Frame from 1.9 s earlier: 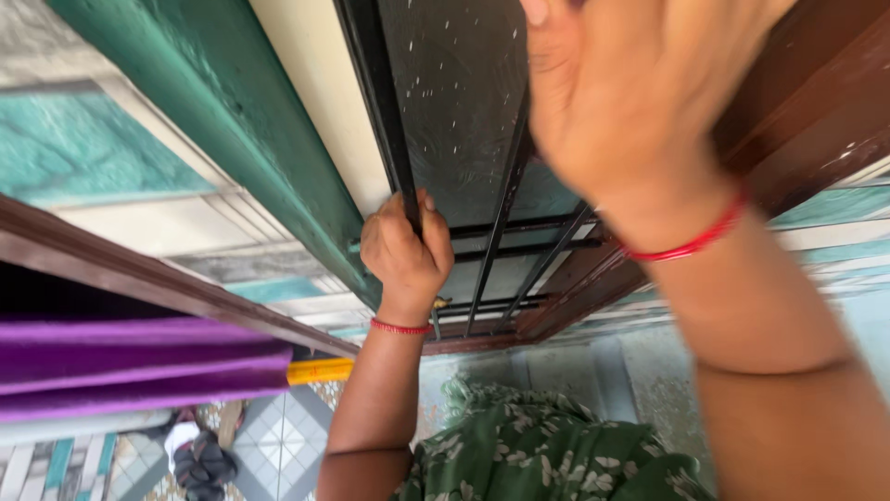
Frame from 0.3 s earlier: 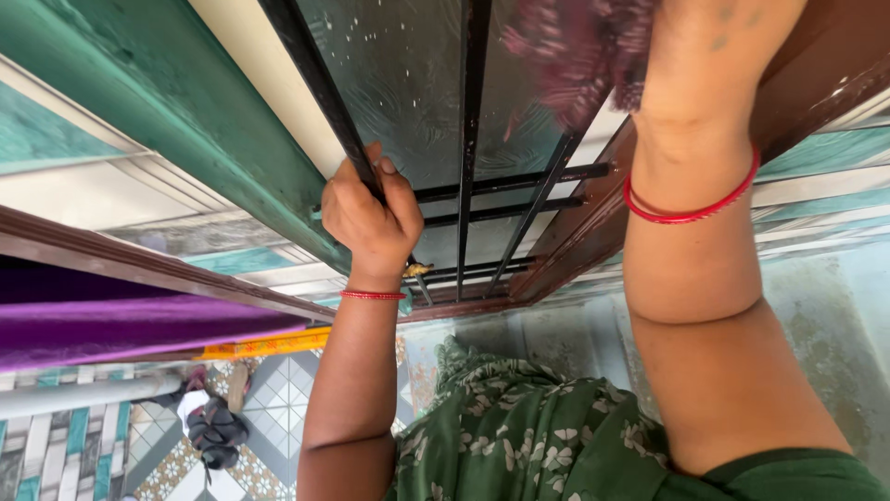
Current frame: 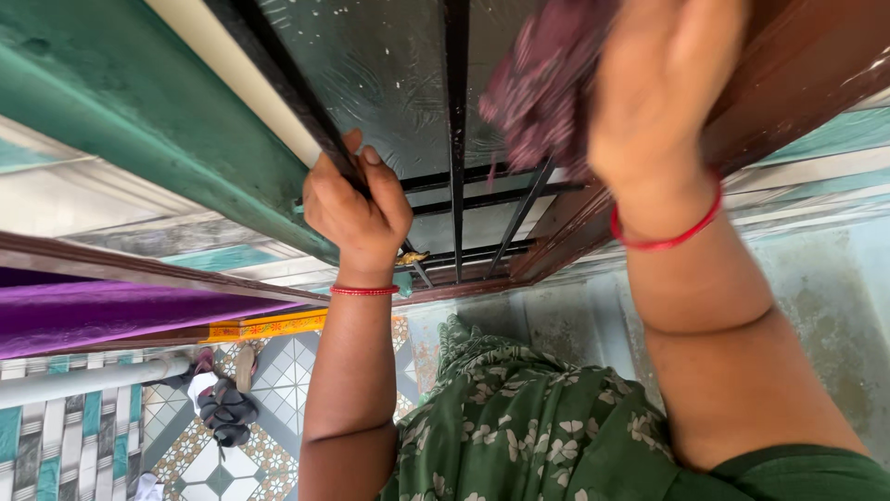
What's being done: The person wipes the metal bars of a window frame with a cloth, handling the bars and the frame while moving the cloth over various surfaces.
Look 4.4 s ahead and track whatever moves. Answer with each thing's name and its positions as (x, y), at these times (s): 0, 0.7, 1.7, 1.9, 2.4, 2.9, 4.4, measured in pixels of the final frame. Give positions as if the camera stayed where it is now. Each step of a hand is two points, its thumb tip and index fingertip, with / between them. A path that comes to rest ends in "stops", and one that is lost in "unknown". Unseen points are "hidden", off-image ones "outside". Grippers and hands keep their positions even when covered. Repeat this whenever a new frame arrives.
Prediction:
maroon patterned cloth: (545, 86) (670, 169) (480, 170) (466, 193) (441, 180) (500, 84) (407, 296)
left hand: (369, 153)/(337, 136) (368, 150)/(347, 138) (360, 148)/(337, 130) (362, 148)/(338, 131) (360, 146)/(330, 135) (361, 158)/(335, 139) (383, 293)/(401, 277)
right hand: (611, 16)/outside (657, 176)/(673, 145) (489, 194)/(494, 177) (473, 182)/(469, 166) (421, 207)/(453, 131) (466, 33)/outside (421, 285)/(423, 260)

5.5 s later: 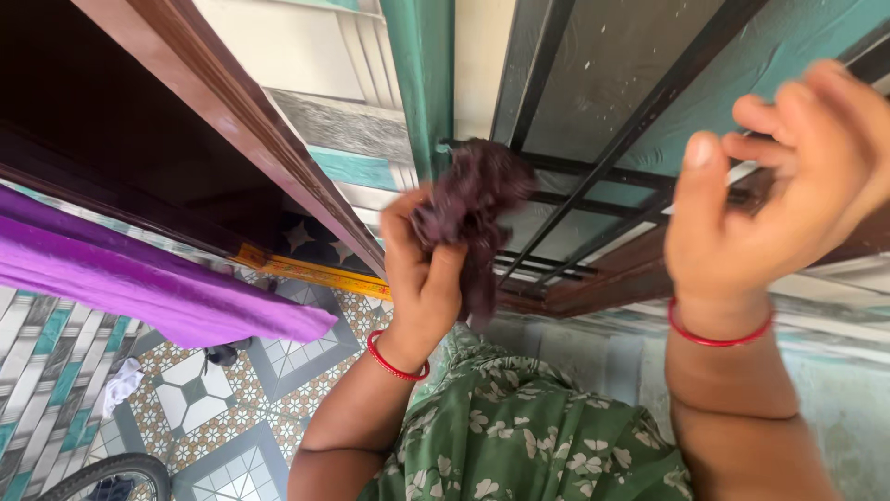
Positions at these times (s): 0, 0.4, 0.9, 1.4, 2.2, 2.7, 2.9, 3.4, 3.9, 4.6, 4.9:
maroon patterned cloth: (473, 206) (503, 122) (561, 98) (626, 72) (551, 137) (506, 155) (446, 139) (475, 148) (495, 191) (481, 219) (571, 159)
left hand: (464, 238)/(442, 195) (522, 172)/(488, 124) unknown
right hand: (703, 130)/(743, 116) (835, 71)/(846, 51) (777, 78)/(798, 84) (777, 67)/(813, 61) (764, 78)/(798, 76) (763, 89)/(782, 73) (768, 90)/(791, 71) (767, 89)/(783, 87) (768, 103)/(737, 126) (777, 106)/(773, 93) (784, 103)/(781, 90)

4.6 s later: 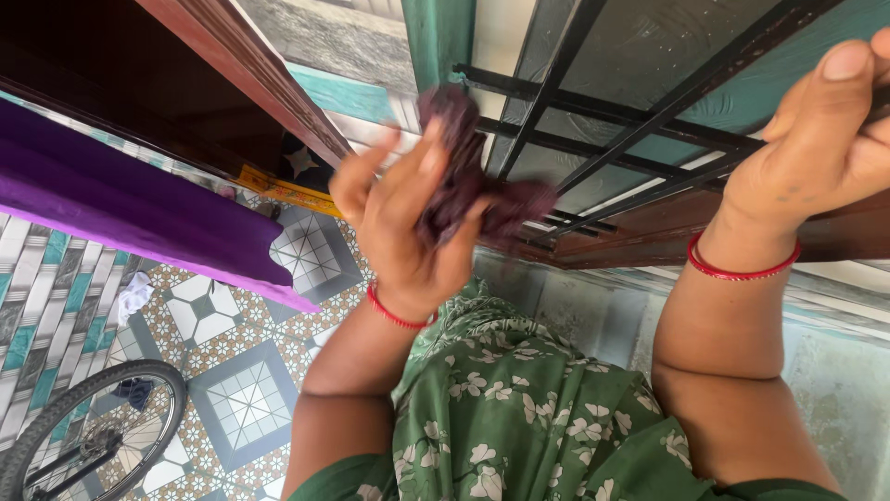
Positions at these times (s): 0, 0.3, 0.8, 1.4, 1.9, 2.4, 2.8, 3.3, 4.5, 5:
maroon patterned cloth: (470, 178) (586, 111) (518, 138) (551, 126) (552, 126) (539, 178) (634, 92) (612, 112) outside (622, 73)
left hand: (487, 189)/(445, 149) (559, 125)/(583, 90) (517, 169)/(489, 129) (568, 141)/(553, 100) (547, 140)/(514, 111) (539, 182)/(520, 150) (595, 136)/(605, 114) (578, 134)/(589, 111) outside (601, 41)/outside
right hand: (853, 58)/(849, 40) (863, 54)/(863, 36) (855, 48)/(875, 42) (871, 55)/(889, 38) (859, 57)/(880, 39) (854, 56)/(878, 43) (854, 49)/(879, 38) (868, 49)/(889, 46) (866, 64)/outside (870, 58)/outside

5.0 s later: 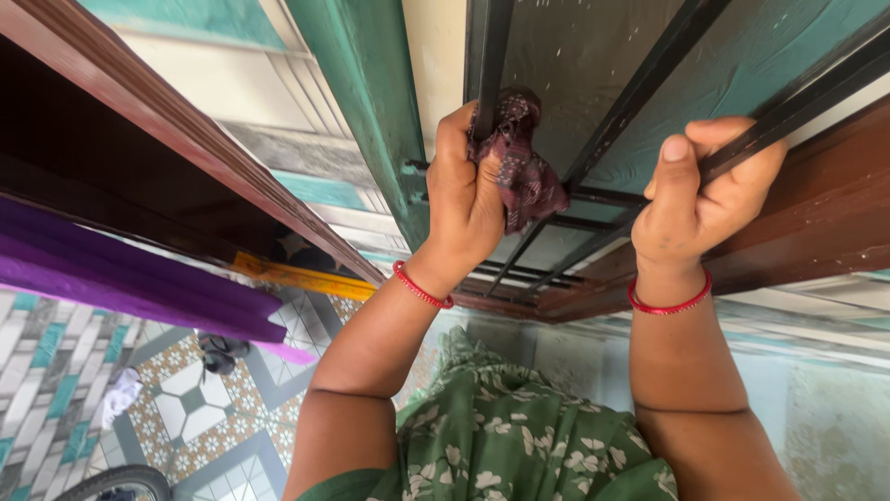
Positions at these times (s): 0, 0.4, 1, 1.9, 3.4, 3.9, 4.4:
maroon patterned cloth: (517, 160) (558, 52) (505, 151) (589, 57) (462, 172) (259, 61) (706, 33)
left hand: (498, 139)/(486, 101) outside (482, 132)/(484, 107) outside (424, 186)/(410, 148) outside (692, 20)/(662, 16)
right hand: (685, 137)/(708, 135) (672, 144)/(691, 145) (672, 140)/(692, 139) (670, 136)/(690, 139) (662, 148)/(682, 146) (657, 149)/(674, 151) (651, 148)/(683, 141)

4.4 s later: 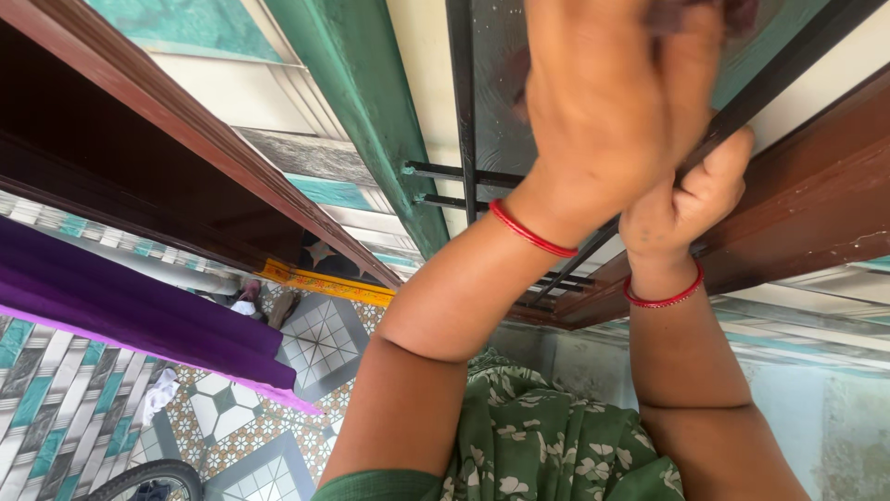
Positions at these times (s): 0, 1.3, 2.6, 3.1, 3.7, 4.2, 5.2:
maroon patterned cloth: (695, 17) (649, 107) hidden (616, 105) (554, 204) (689, 315) (730, 126)
left hand: (682, 4)/(653, 2) (691, 35)/(692, 21) unknown
right hand: (654, 137)/(686, 130) (659, 145)/(675, 147) (665, 140)/(683, 137) (665, 143)/(682, 139) (648, 206)/(715, 170) (639, 338)/(673, 279) (861, 75)/(874, 55)

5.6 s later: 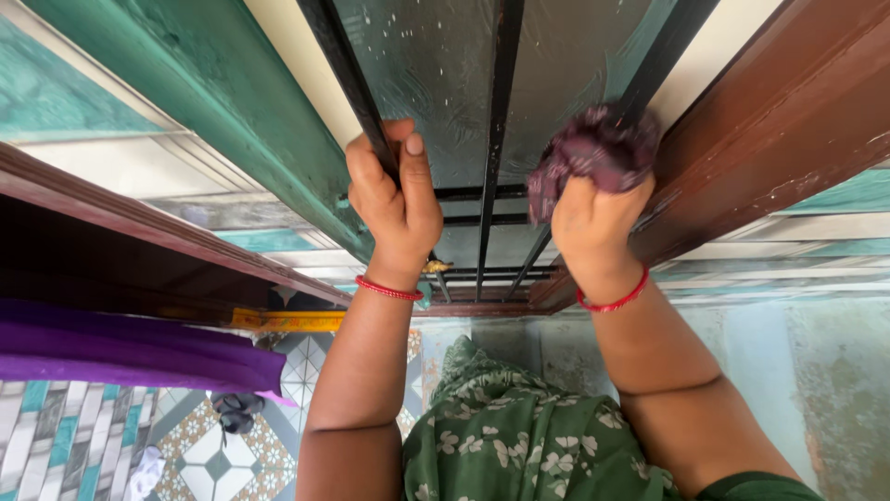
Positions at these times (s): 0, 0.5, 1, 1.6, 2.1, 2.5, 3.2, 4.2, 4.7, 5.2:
maroon patterned cloth: (595, 153) (615, 150) (704, 53) (59, 28) (412, 27) (710, 27) (725, 18) (591, 234) (560, 161) (598, 195)
left hand: (410, 139)/(397, 129) (414, 146)/(397, 132) (415, 152)/(395, 138) (440, 180)/(412, 160) (414, 151)/(395, 136) (417, 147)/(394, 132) (423, 156)/(399, 137) (414, 152)/(387, 144) stops
right hand: (579, 152)/(572, 138) (582, 134)/(586, 112) (661, 58)/outside (311, 52)/(264, 9) unknown

